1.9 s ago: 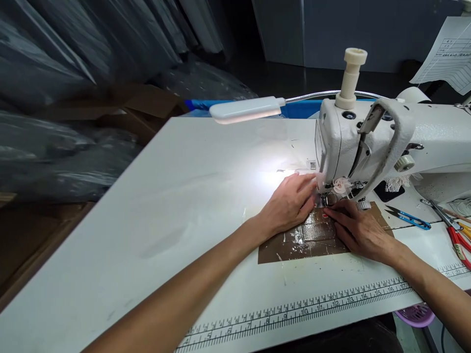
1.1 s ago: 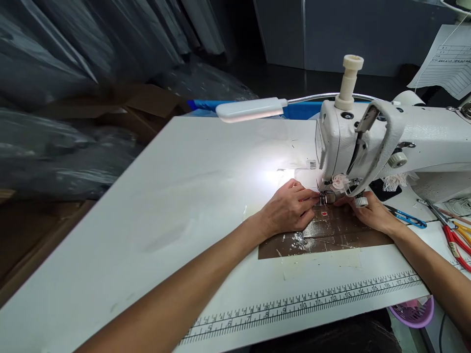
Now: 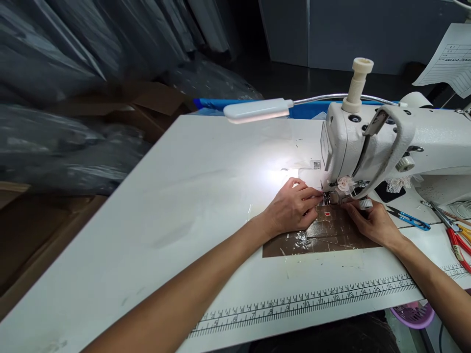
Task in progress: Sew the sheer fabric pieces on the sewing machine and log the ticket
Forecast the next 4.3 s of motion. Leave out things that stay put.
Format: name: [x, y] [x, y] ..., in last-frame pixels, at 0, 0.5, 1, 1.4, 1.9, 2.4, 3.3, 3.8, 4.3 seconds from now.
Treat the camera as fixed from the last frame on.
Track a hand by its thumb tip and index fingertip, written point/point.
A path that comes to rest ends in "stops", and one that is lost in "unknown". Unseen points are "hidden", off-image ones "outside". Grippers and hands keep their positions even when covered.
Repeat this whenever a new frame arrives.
blue thread snips: [408, 219] [408, 219] [408, 217] [403, 219] [377, 230] [331, 207] [330, 205] hidden hidden
sheer white fabric piece: [321, 195] [319, 192] [311, 189] [311, 190] [308, 198] [304, 202] [306, 199] [305, 197] [307, 195]
left hand: [314, 203]/[324, 203] [319, 202]/[317, 193] [307, 184]/[312, 187] [307, 190]/[309, 194] [313, 194]/[304, 204] [309, 190]/[307, 197] [307, 196]/[306, 192] [297, 195]/[294, 209] [303, 199]/[302, 199]
right hand: [346, 205]/[345, 217] [348, 205]/[350, 218] [398, 213]/[385, 210] [403, 220]/[393, 214] [373, 229]/[369, 237] [332, 201]/[330, 219] [332, 203]/[332, 214] [344, 208]/[343, 221] [351, 203]/[352, 209]

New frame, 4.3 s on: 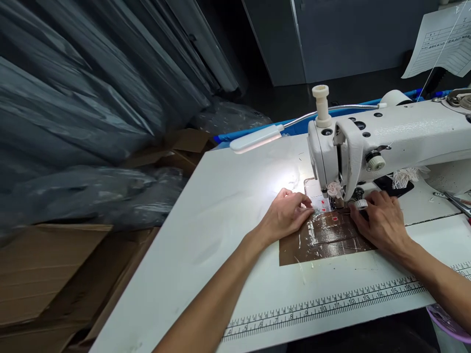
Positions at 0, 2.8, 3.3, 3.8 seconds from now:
sheer white fabric piece: [312, 202] [309, 190] [310, 195] [311, 200]
left hand: [309, 207]/[308, 207] [303, 209]/[318, 203] [279, 183]/[278, 167] [313, 206]/[307, 210]

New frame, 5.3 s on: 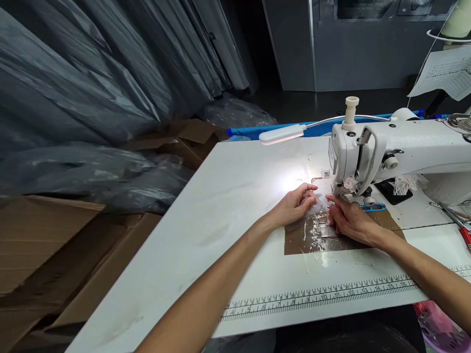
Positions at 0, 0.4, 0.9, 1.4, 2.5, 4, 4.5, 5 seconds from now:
blue thread snips: [370, 208] [370, 208] [370, 221] [342, 214] hidden [388, 217] stops
sheer white fabric piece: [318, 204] [318, 200] [318, 204] [324, 225] [317, 230] [324, 216] [320, 219] [320, 219]
left hand: [314, 197]/[318, 191] [311, 192]/[313, 195] [315, 205]/[314, 211] [318, 223]/[317, 230] [335, 265]/[339, 252] [325, 196]/[333, 197] [314, 183]/[319, 186] [310, 197]/[310, 197]
right hand: [331, 208]/[321, 200] [368, 208]/[362, 202] [368, 217]/[370, 228] [342, 219]/[338, 210] [337, 218]/[346, 230] unknown

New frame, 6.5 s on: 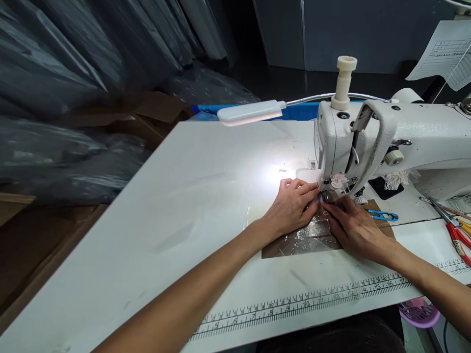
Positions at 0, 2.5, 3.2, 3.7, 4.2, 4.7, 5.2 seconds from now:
sheer white fabric piece: [318, 214] [318, 224] [322, 223] [317, 222] [309, 219] [310, 208] [307, 218]
left hand: [317, 199]/[319, 201] [326, 226]/[327, 228] [324, 224]/[326, 229] [323, 225]/[328, 231] [318, 235]/[320, 244] [321, 246]/[313, 234] [313, 234]/[309, 245]
right hand: [333, 217]/[322, 208] [379, 253]/[369, 245] [332, 221]/[332, 226] [334, 224]/[334, 230] [364, 222]/[363, 230] [357, 234]/[351, 232] [303, 265]/[300, 273]

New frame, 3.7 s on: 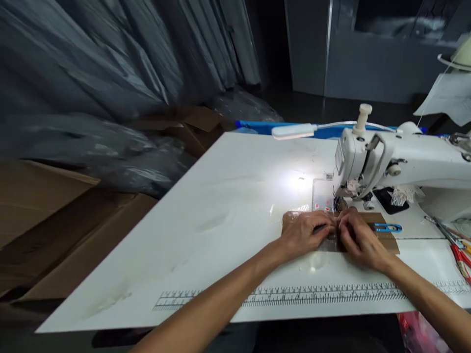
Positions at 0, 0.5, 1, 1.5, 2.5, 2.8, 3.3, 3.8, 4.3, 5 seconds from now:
sheer white fabric piece: [327, 222] [320, 220] [321, 211] [321, 215] [345, 235] [350, 235] [340, 235] [327, 232] [315, 225] [324, 226]
left hand: [333, 225]/[336, 231] [326, 235]/[328, 244] [328, 246]/[322, 235] [323, 232]/[318, 243] [326, 253]/[326, 253] [352, 222]/[350, 220] [317, 236]/[309, 244] [325, 224]/[326, 205] [316, 199]/[324, 188] [324, 234]/[325, 215]
right hand: [342, 224]/[342, 230] [368, 228]/[367, 236] [361, 238]/[356, 236] [321, 241]/[314, 256] [395, 212]/[388, 218] [379, 221]/[371, 227] [409, 201]/[401, 208] [333, 234]/[326, 213] [336, 227]/[337, 235] [361, 257]/[363, 271]

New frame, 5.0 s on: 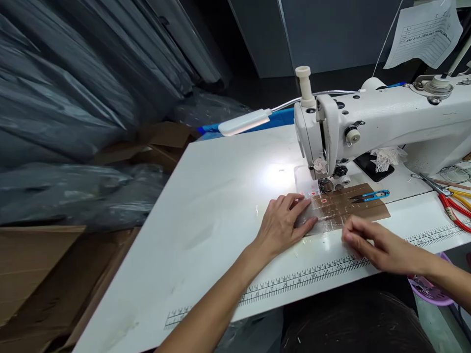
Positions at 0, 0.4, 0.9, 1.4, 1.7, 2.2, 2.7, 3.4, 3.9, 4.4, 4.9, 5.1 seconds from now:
left hand: [314, 218]/[311, 200] [315, 221]/[314, 217] [325, 233]/[326, 235] [309, 225]/[310, 227] [326, 228]/[319, 201] [319, 216]/[320, 220] [316, 218]/[319, 223] [315, 222]/[316, 232] [318, 221]/[318, 202] [318, 221]/[317, 198] [313, 221]/[303, 182] [313, 221]/[305, 184]
right hand: [345, 233]/[352, 244] [390, 286]/[400, 302] [351, 222]/[337, 217] [321, 230]/[309, 217] [309, 221]/[316, 226] [317, 209]/[322, 217] [321, 219]/[324, 222] [326, 230]/[329, 227] [326, 224]/[325, 215] [326, 193]/[331, 201] [310, 215]/[318, 216] [312, 213]/[317, 220]

